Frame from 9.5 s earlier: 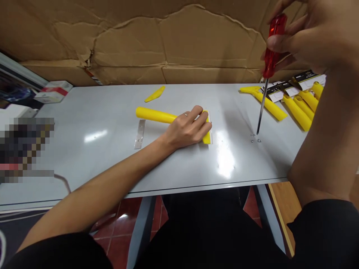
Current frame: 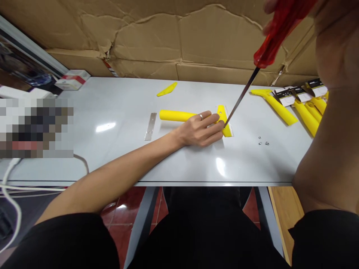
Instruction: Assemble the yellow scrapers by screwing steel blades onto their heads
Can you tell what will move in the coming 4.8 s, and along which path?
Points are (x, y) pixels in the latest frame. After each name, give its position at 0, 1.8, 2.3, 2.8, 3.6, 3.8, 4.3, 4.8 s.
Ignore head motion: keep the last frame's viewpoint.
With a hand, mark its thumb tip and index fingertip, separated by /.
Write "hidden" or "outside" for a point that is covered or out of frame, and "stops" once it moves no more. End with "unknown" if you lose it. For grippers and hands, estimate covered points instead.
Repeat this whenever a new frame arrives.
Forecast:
red-handled screwdriver: hidden (251, 97) (237, 124) stops
yellow scraper with steel blade: (194, 117) (189, 103) (194, 119) (194, 123) (196, 120) (199, 116) (193, 97) (190, 87)
black and white packaging card: (285, 96) (285, 96) (285, 96) (287, 98) (308, 43) (284, 60) hidden (214, 140)
left hand: (219, 131)/(211, 138) (202, 75)/(197, 78) (211, 108)/(210, 105) (212, 113)/(211, 111) (215, 113)/(214, 106) (214, 105)/(214, 95) (196, 71)/(189, 71) (192, 67)/(181, 68)

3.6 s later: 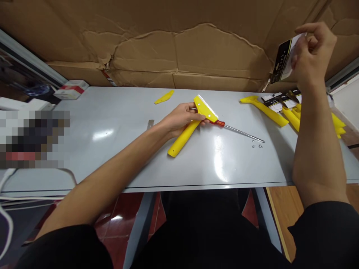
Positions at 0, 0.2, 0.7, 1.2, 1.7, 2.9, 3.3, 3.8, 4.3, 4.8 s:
yellow scraper with steel blade: (192, 126) (195, 122) (188, 105) (185, 96) (181, 92) (228, 92) (215, 111) (206, 118) (211, 124) (212, 123)
black and white packaging card: (287, 58) (263, 75) hidden (204, 145) (202, 123) hidden (210, 97) (194, 92) (202, 99) (202, 99)
yellow scraper body without blade: (268, 111) (268, 111) (268, 111) (268, 111) (268, 111) (268, 111) (268, 111) (268, 111) (251, 107) (246, 109)
black and white packaging card: (273, 102) (273, 102) (273, 102) (273, 102) (273, 102) (273, 102) (273, 102) (273, 102) (267, 96) (252, 96)
left hand: (209, 119)/(208, 112) (208, 112)/(208, 102) (190, 82)/(184, 82) (186, 79)/(177, 79) (188, 74)/(170, 72) (212, 107)/(208, 93) (209, 106)/(194, 92) (188, 96)/(183, 87) (195, 103)/(191, 94) (195, 102)/(190, 94)
right hand: (296, 41)/(298, 28) (251, 78)/(265, 48) (220, 112)/(224, 111) (212, 120)/(206, 114) (215, 131)/(213, 102) (237, 106)/(224, 120) (217, 115)/(220, 131) (234, 104)/(232, 118) (244, 107)/(253, 102) (240, 108)/(238, 99)

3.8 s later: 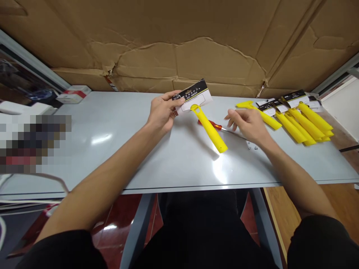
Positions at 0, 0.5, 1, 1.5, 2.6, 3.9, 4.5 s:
yellow scraper with steel blade: (204, 121) (209, 127) (210, 126) (218, 121) (217, 124) (264, 112) (282, 121)
black and white packaging card: (192, 97) (198, 103) (198, 103) (198, 102) (200, 106) (248, 100) (260, 101)
yellow scraper body without blade: (263, 116) (247, 111) (241, 113) (244, 116) (244, 116) (238, 117) (225, 115)
black and white packaging card: (268, 108) (261, 102) (247, 101) (246, 105) (247, 108) stops
left hand: (187, 101)/(182, 93) (194, 107)/(189, 99) (194, 107)/(189, 99) (192, 105)/(186, 101) (195, 108)/(187, 103) (225, 112)/(233, 117) (215, 110)/(226, 110)
right hand: (229, 109)/(229, 121) (240, 112)/(249, 107) (236, 112)/(234, 103) (249, 99)/(250, 101) (274, 112)/(270, 100) (260, 113)/(256, 99) (265, 104)/(263, 101)

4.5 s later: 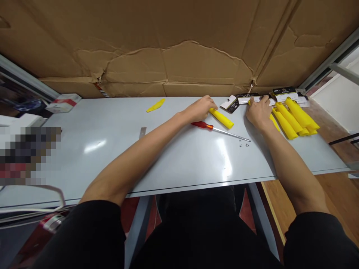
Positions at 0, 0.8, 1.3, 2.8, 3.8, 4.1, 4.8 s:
yellow scraper with steel blade: (271, 117) (270, 118) (270, 118) (255, 118) hidden hidden (258, 117)
black and white packaging card: (250, 99) (261, 100) (261, 100) (243, 101) hidden hidden (243, 101)
yellow scraper body without blade: (217, 115) (209, 117) stops
left hand: (207, 110)/(218, 110) (191, 122)/(198, 124) (194, 123)/(200, 124) (245, 119)/(254, 115) unknown
right hand: (254, 101)/(253, 99) (247, 110)/(243, 104) (245, 113)/(239, 107) (268, 110)/(261, 105) (267, 111)/(266, 105) (270, 108)/(267, 105) (227, 112)/(226, 111)

